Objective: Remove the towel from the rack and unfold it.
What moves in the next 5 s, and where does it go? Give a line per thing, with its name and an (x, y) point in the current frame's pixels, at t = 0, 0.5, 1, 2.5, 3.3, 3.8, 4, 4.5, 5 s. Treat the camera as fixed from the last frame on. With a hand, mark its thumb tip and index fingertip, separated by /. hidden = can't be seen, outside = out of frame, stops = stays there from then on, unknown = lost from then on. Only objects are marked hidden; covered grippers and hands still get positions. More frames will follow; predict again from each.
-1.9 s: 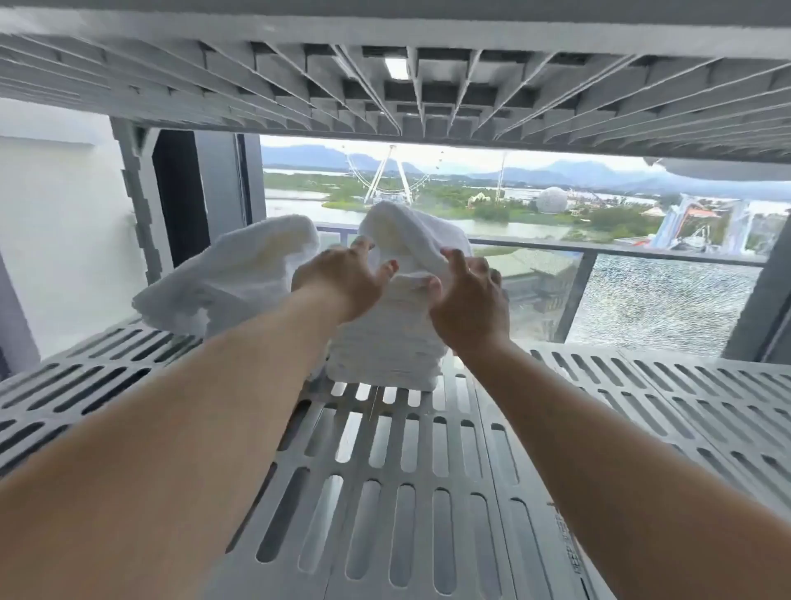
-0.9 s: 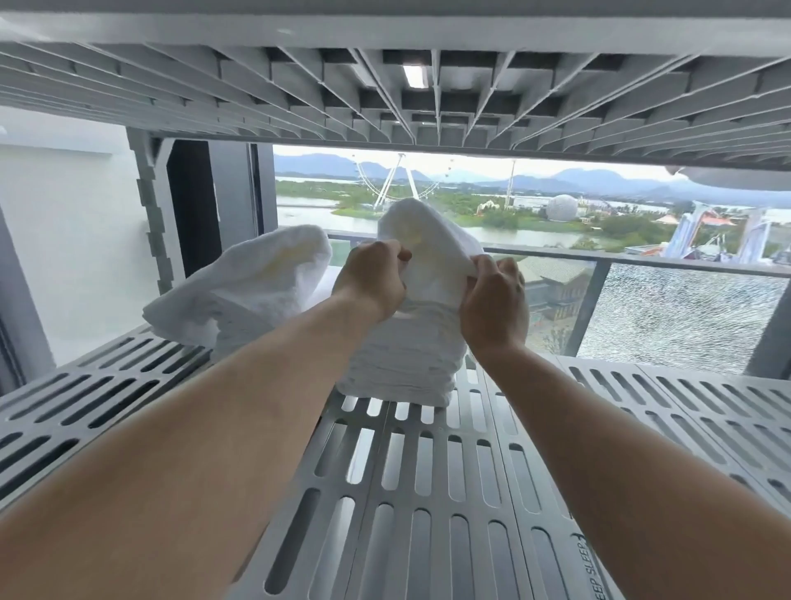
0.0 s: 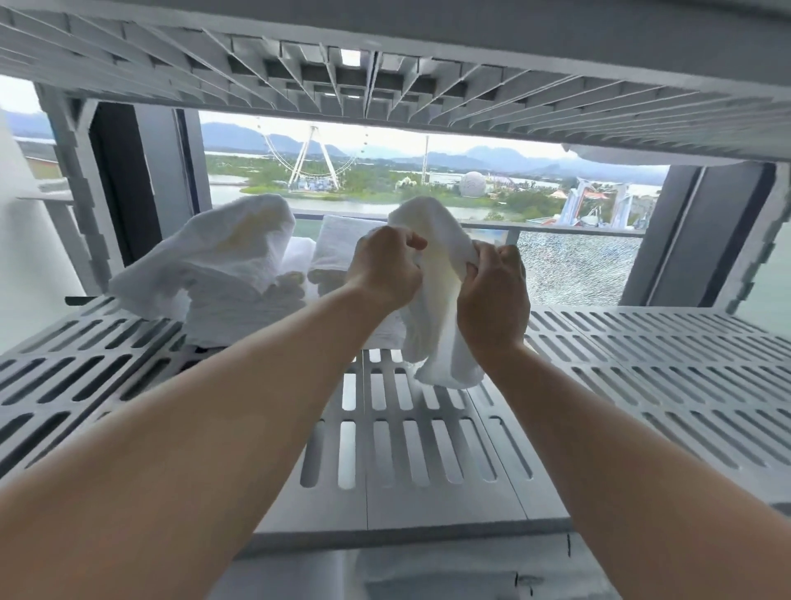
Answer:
white towel with yellowish stain: (439, 287) (433, 350) (375, 388) (472, 382) stops
white towel with yellowish stain: (213, 251) (213, 251) (213, 251) (239, 241) (212, 254) (233, 312) (249, 352) (276, 370) (304, 383)
left hand: (408, 261)/(421, 237) (419, 323)/(434, 310) (341, 392)/(352, 388) (159, 241)/(172, 247) (38, 228)/(67, 221) (17, 305)/(55, 285) (39, 362)/(83, 343) (123, 408)/(144, 373) (267, 338)/(275, 319)
right hand: (478, 264)/(478, 248) (524, 337)/(514, 305) (425, 384)/(447, 358) (246, 268)/(252, 253) (238, 286)/(209, 257) (283, 365)/(243, 331) (302, 401)/(265, 372) (301, 412)/(296, 388) (304, 396)/(298, 378)

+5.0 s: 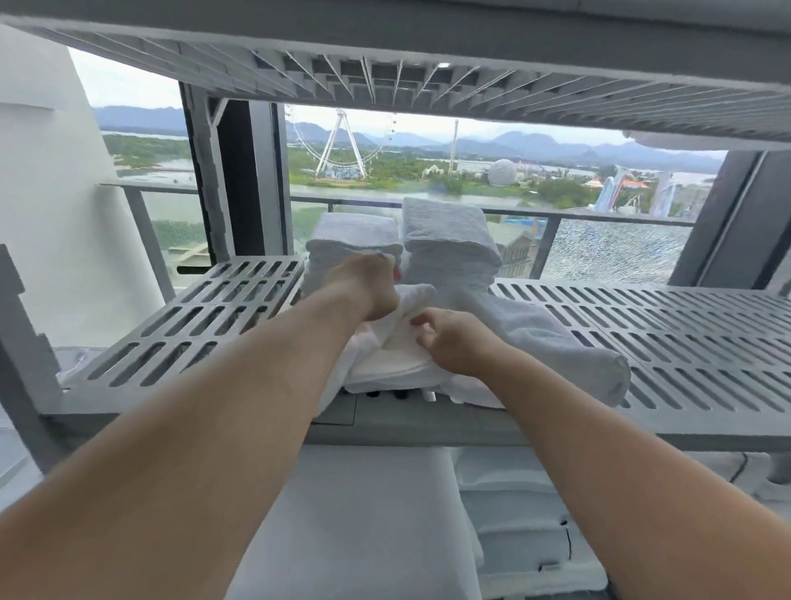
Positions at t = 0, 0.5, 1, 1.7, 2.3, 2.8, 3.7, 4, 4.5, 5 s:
white towel with yellowish stain: (544, 346) (496, 352) (538, 315) (629, 311) (615, 296) (609, 304) (595, 300) (602, 303) (639, 326) (585, 320)
white towel with yellowish stain: (389, 340) (309, 327) stops
left hand: (395, 287)/(396, 274) (478, 308)/(475, 285) (552, 300)/(549, 297) (667, 290)/(650, 288) (644, 272)/(636, 258) (661, 291)/(627, 282) (620, 263)/(617, 260) (651, 268)/(636, 264) (681, 356)/(674, 360) (750, 337)/(730, 315)
right hand: (425, 333)/(413, 322) (540, 334)/(538, 329) (653, 305)/(645, 296) (771, 295)/(763, 274) (710, 288)/(707, 280) (709, 282)/(699, 279) (662, 301)/(667, 291) (705, 297)/(700, 299) outside/(789, 357) outside/(780, 337)

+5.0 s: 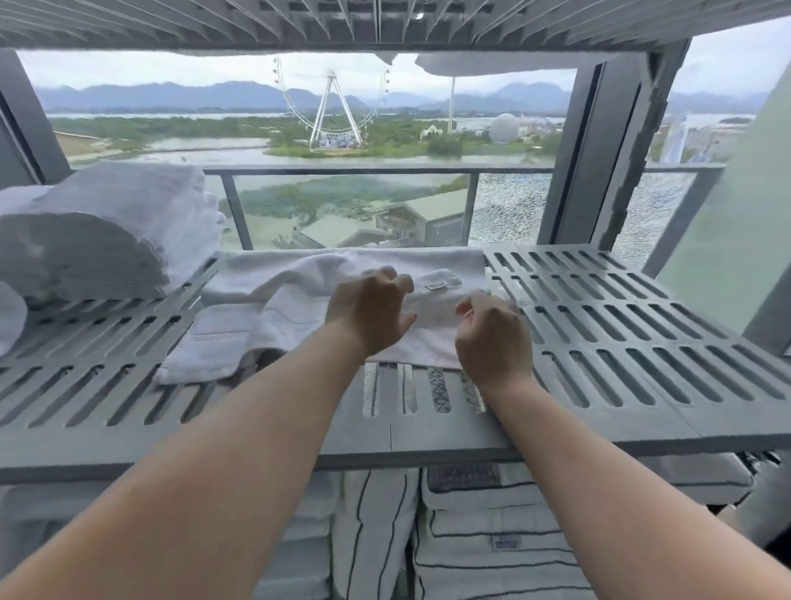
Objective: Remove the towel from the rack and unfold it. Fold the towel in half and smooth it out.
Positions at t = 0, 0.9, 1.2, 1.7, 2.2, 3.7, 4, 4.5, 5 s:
white towel with yellowish stain: (315, 297) (335, 301) (339, 308) (348, 307) (360, 311) (347, 303) (393, 306) (340, 313) (347, 311)
left hand: (417, 311)/(408, 284) (452, 338)/(463, 337) (461, 349)/(467, 334) (451, 345)/(458, 344) (463, 372)/(465, 366) (474, 344)/(464, 355) (359, 277)/(368, 274) (270, 303)/(288, 300) (276, 266)/(277, 278)
right hand: (480, 320)/(464, 309) (520, 324)/(502, 315) (510, 338)/(498, 334) (502, 345)/(489, 342) (533, 354)/(506, 358) (514, 313)/(505, 313) (461, 283)/(450, 274) (381, 305)/(404, 302) (388, 282)/(390, 277)

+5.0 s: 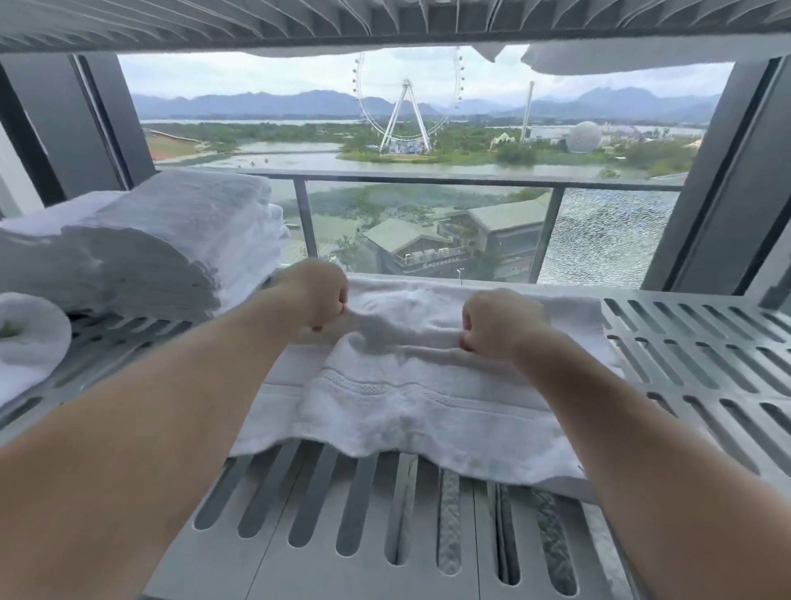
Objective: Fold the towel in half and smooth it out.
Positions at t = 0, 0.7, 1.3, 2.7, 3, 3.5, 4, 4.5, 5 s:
white towel with yellowish stain: (414, 365) (433, 364) (398, 362) (442, 383) (447, 384) (454, 388) (457, 390) (447, 387) (397, 355)
left hand: (334, 301)/(334, 315) (397, 298)/(391, 286) (379, 328)/(381, 327) (615, 463)/(610, 457) (640, 474)/(608, 463) (622, 490)/(609, 466) (623, 493)/(607, 483) (407, 448)/(395, 446) (378, 419)/(375, 410)
right hand: (468, 333)/(471, 326) (495, 309)/(494, 308) (415, 342)/(415, 344) (655, 467)/(644, 468) (653, 468)/(653, 480) (661, 508)/(634, 493) (682, 496)/(647, 487) (520, 459)/(514, 451) (426, 411)/(430, 397)

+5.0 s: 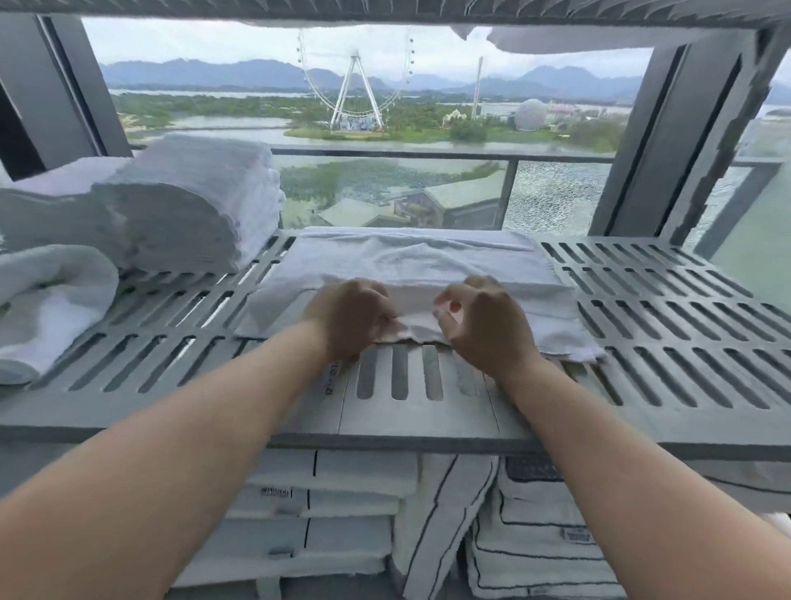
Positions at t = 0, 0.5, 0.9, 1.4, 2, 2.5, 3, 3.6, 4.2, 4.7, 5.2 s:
white towel with yellowish stain: (414, 275) (418, 284) (426, 285) (414, 286) (370, 286) (366, 288) (374, 288) (371, 287) (396, 279) (451, 286) (479, 286)
left hand: (404, 321)/(397, 320) (279, 310)/(288, 289) (235, 316)/(241, 324) (234, 310)/(246, 309) (242, 312)/(244, 313) (242, 335)/(245, 328) (242, 324)/(245, 325) (245, 308)/(240, 310) (274, 271)/(279, 266) (354, 291)/(354, 293) (401, 269)/(404, 276)
right hand: (439, 313)/(440, 305) (322, 322)/(323, 310) (335, 313)/(340, 317) (302, 328)/(320, 319) (268, 313)/(275, 314) (274, 333)/(275, 336) (264, 332)/(269, 331) (288, 316)/(293, 321) (383, 315)/(388, 307) (566, 357)/(542, 336) (573, 323)/(562, 317)

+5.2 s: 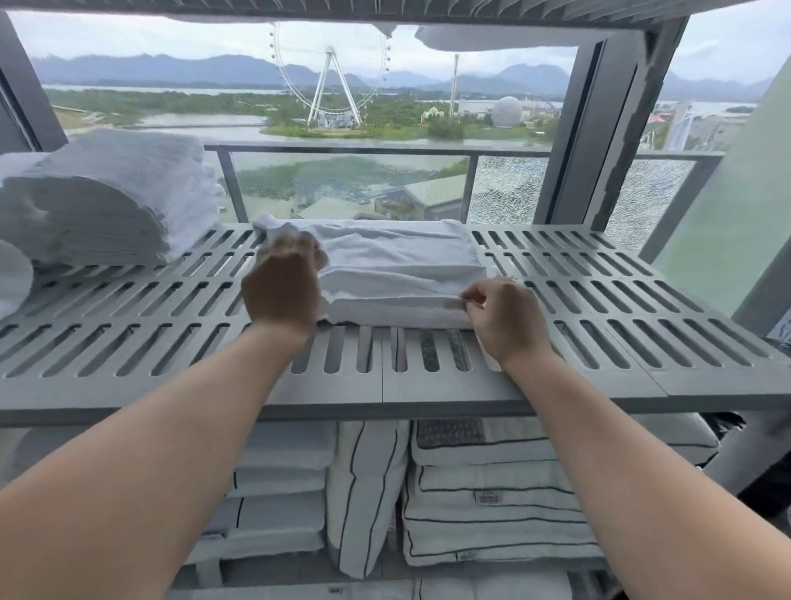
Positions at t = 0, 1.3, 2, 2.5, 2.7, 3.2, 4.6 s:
white towel with yellowish stain: (383, 268) (400, 266) (390, 259) (360, 236) (352, 230) (335, 213) (359, 237)
left hand: (307, 253)/(311, 260) (381, 279)/(375, 280) (349, 277)/(339, 278) (312, 229)/(309, 234) (276, 198)/(276, 207) (211, 220)/(217, 221) (257, 248)/(271, 251)
right hand: (471, 300)/(463, 295) (488, 321)/(488, 315) (469, 294)/(460, 297) (392, 232)/(397, 242) (428, 224)/(422, 227) (465, 232)/(464, 218) (449, 260)/(434, 262)

